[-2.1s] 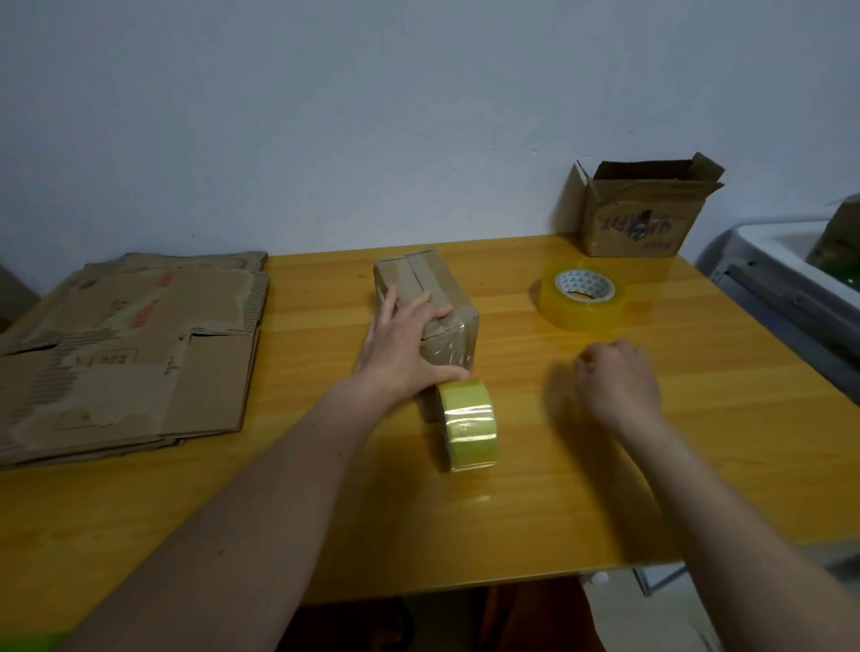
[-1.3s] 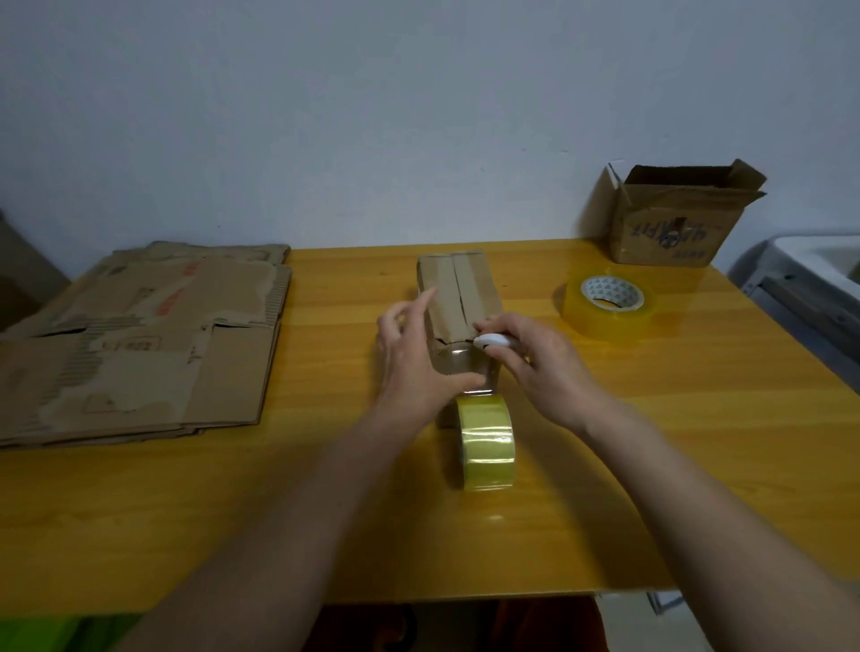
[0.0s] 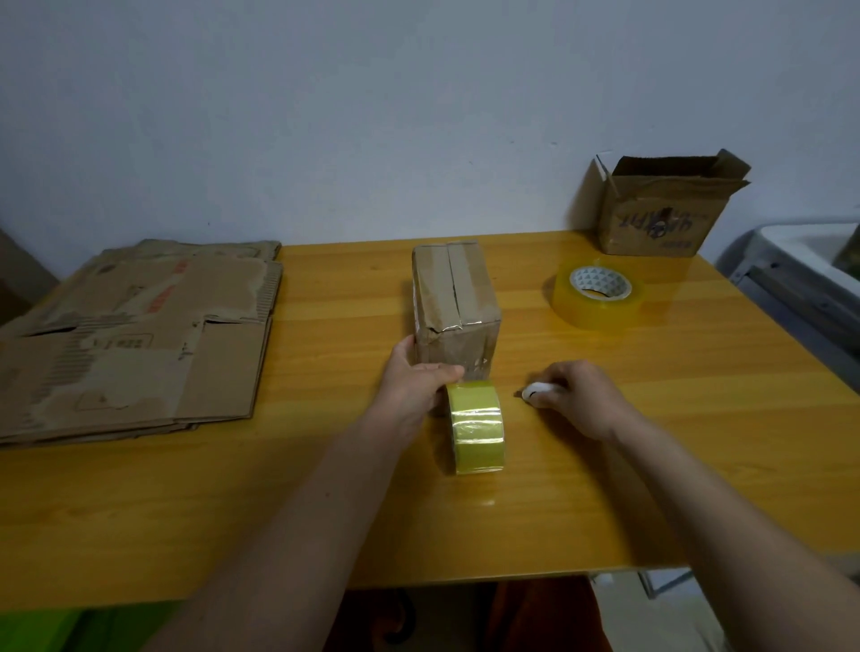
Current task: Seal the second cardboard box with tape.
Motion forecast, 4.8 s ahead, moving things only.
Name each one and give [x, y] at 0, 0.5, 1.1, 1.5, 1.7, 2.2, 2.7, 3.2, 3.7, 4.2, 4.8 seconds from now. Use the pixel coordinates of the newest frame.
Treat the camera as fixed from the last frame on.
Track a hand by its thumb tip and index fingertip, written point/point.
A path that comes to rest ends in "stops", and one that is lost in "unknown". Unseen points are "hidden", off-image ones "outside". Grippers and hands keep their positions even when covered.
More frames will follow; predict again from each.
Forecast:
small taped cardboard box: [456, 307] [450, 307] [447, 310] [427, 336] [425, 347] [424, 344] [423, 341] [432, 347] [437, 356] [427, 352] [431, 345]
thin yellowish tape roll: [476, 426] [476, 429] [392, 398] [298, 333] [343, 338] [336, 339] [338, 335] [339, 328] [344, 329] [343, 331] [349, 363]
left hand: [465, 376]/[417, 340] [460, 377]/[412, 338] [351, 350]/[373, 349] [354, 308]/[316, 283] [400, 315]/[345, 294] [401, 325]/[365, 294] [404, 315]/[378, 300] [404, 319]/[388, 299] [407, 325]/[391, 308] [396, 327]/[390, 309] [359, 341]/[336, 309]
right hand: [527, 399]/[532, 393] [460, 334]/[453, 293] [453, 355]/[454, 304] [454, 360]/[437, 330] [437, 375]/[433, 344] [445, 391]/[437, 346] [415, 357]/[416, 355] [407, 296]/[408, 270] [399, 261]/[423, 287] [404, 361]/[413, 306] [441, 407]/[422, 308]

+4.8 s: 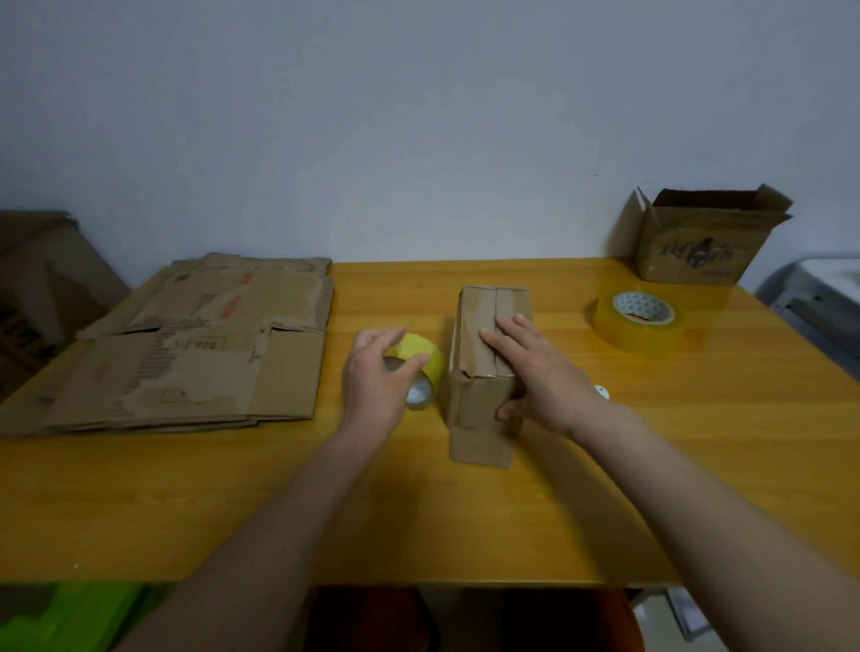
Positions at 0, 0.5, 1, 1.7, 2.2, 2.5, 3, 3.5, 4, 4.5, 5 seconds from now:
small taped cardboard box: [489, 358] [494, 355] [494, 355] [494, 355] [494, 355] [494, 355] [494, 355] [486, 354] [493, 345] [535, 365] [542, 366]
thin yellowish tape roll: [413, 371] [423, 444] [432, 483] [492, 395] [600, 407] [624, 401] [585, 401] [548, 403] [498, 432] [485, 447] [484, 445]
small white box cutter: [601, 393] [601, 393] [601, 393] [601, 393] [601, 393] [601, 393] [601, 393] [601, 393] [601, 393] [585, 440] [501, 359]
left hand: [424, 351]/[402, 321] [399, 389]/[380, 340] [437, 422]/[422, 363] [438, 382]/[437, 388] [452, 372]/[456, 394] [429, 357]/[431, 375] [442, 370]/[436, 386] [461, 346]/[459, 330] [488, 380]/[455, 311] [485, 391]/[486, 319] [491, 395]/[427, 361]
right hand: [496, 417]/[481, 323] [405, 373]/[406, 367] [421, 403]/[420, 408] [473, 422]/[485, 371] [613, 424]/[610, 395] [663, 423]/[650, 394] [621, 406]/[607, 373] [581, 404]/[578, 387] [548, 390]/[545, 406] [569, 461]/[563, 447] [493, 369]/[485, 362]

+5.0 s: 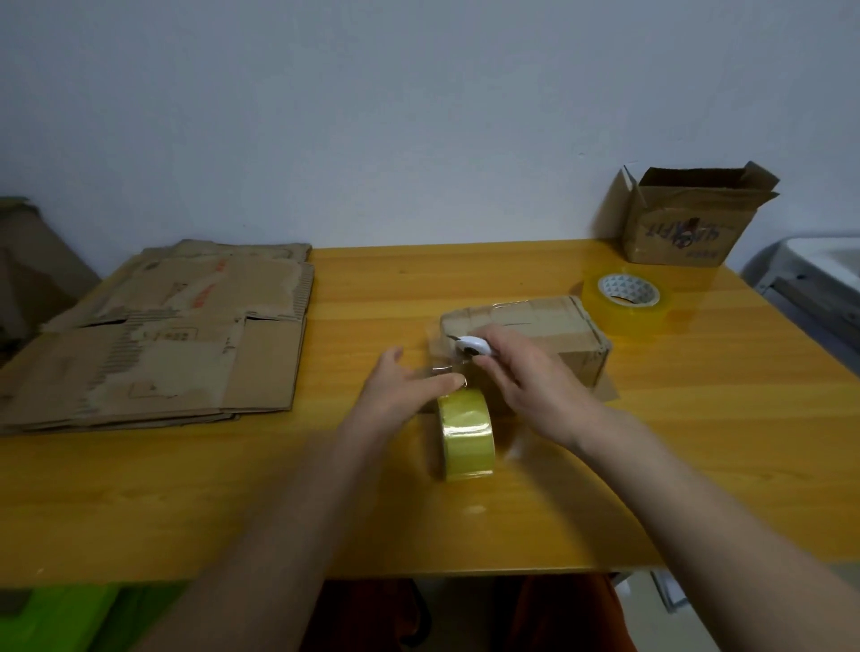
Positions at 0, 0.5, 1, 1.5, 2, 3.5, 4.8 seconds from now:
thin yellowish tape roll: [466, 433] [478, 436] [476, 437] [476, 439] [469, 440] [445, 452] [461, 454]
small white box cutter: [473, 347] [481, 348] [475, 384] [499, 381] [529, 426] [552, 427] [552, 427]
left hand: [471, 382]/[407, 348] [462, 393]/[453, 376] [443, 381]/[448, 384] [444, 379]/[449, 380] [464, 390]/[450, 380] [439, 428]/[403, 367] [444, 405]/[427, 357]
right hand: [473, 356]/[465, 348] [484, 355]/[482, 347] [489, 394]/[476, 370] [509, 384]/[501, 370] [543, 426]/[546, 420] [440, 404]/[444, 410] [463, 391]/[461, 398]

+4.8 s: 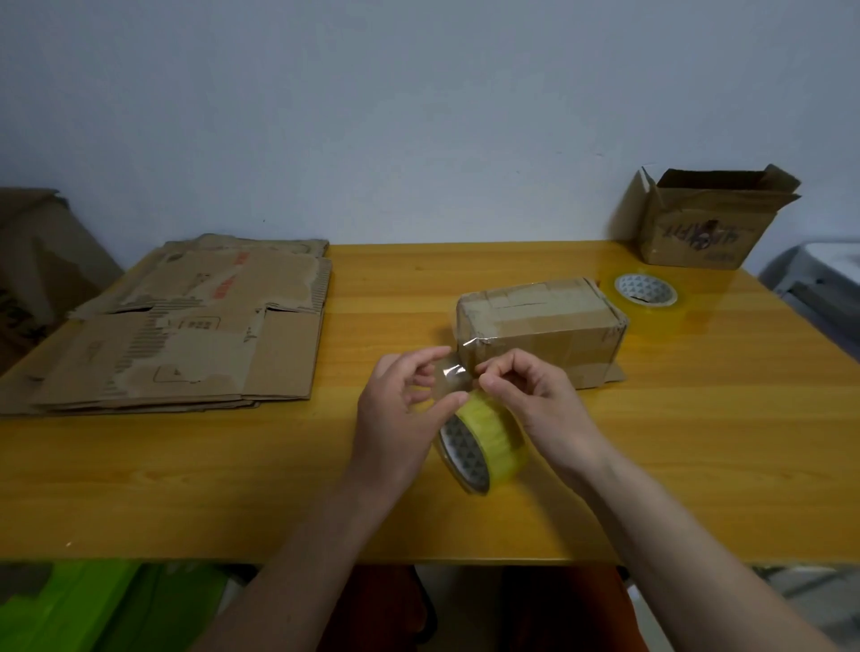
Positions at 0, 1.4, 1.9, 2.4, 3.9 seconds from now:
small taped cardboard box: [540, 336] [540, 336] [540, 336] [535, 345] [441, 357]
thin yellowish tape roll: [481, 442] [502, 438] [629, 427] hidden [706, 426]
left hand: [465, 394]/[449, 345] [463, 358]/[464, 373] [609, 353]/[610, 371] [504, 296]/[503, 306] [446, 435]/[447, 321]
right hand: [483, 380]/[482, 388] [523, 354]/[533, 297] [636, 415]/[654, 367] [653, 411]/[657, 366] [453, 421]/[447, 325]

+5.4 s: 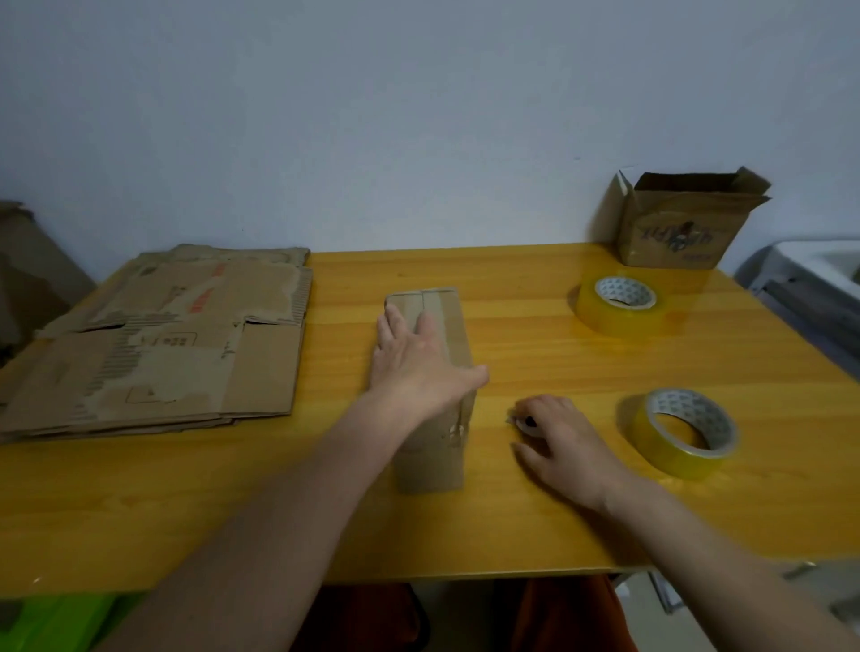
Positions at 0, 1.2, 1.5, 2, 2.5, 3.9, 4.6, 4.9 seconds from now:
small taped cardboard box: [430, 376] [443, 415] [457, 423] [469, 421] [477, 407] [464, 360] stops
thin yellowish tape roll: [685, 433] [685, 433] [685, 433] [685, 433] [685, 433] [597, 421] [556, 403] [557, 408]
left hand: [486, 368]/[425, 308] [413, 329]/[408, 328] [401, 329]/[409, 346] [431, 342]/[394, 324] [538, 408]/[516, 343] [552, 420]/[554, 387] [473, 414]/[482, 420] [438, 410]/[444, 416]
right hand: [516, 443]/[515, 421] [417, 352]/[430, 309] [419, 332]/[415, 322] [464, 311]/[447, 332] [519, 326]/[505, 326] [597, 451]/[610, 448] [546, 418]/[568, 372] [568, 425]/[562, 391]

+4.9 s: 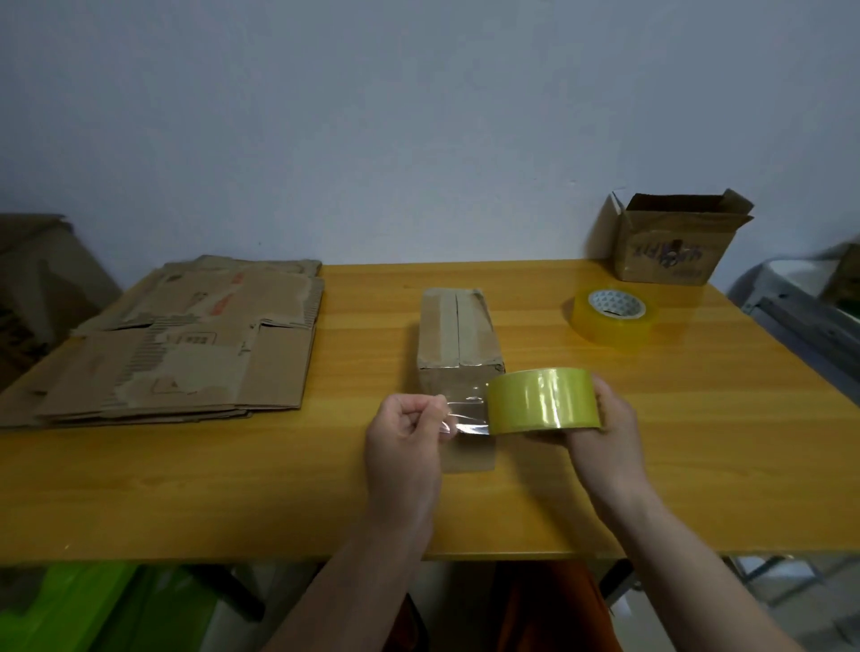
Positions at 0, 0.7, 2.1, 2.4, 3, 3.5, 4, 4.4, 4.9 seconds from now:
small taped cardboard box: [458, 355] [458, 355] [458, 355] [458, 355] [452, 332] [474, 339] [511, 338] stops
thin yellowish tape roll: [543, 401] [549, 401] [554, 385] [533, 393] [476, 416] [472, 416] [491, 414] [454, 421] [456, 421]
small white box cutter: hidden hidden hidden hidden [575, 405] [575, 405] [575, 405] [569, 405] [521, 353]
left hand: [433, 398]/[438, 402] [423, 413]/[399, 407] [408, 372]/[411, 386] [410, 365]/[418, 396] [467, 332]/[409, 311] [471, 364]/[424, 321] [496, 357]/[469, 308] [493, 380]/[468, 299] [496, 375]/[465, 301]
right hand: [553, 417]/[547, 384] [563, 406]/[554, 377] [587, 392]/[572, 365] [553, 401]/[537, 343] [467, 398]/[476, 395] [490, 383]/[479, 358] [505, 375]/[492, 367] [575, 403]/[580, 395] [515, 363]/[508, 356]

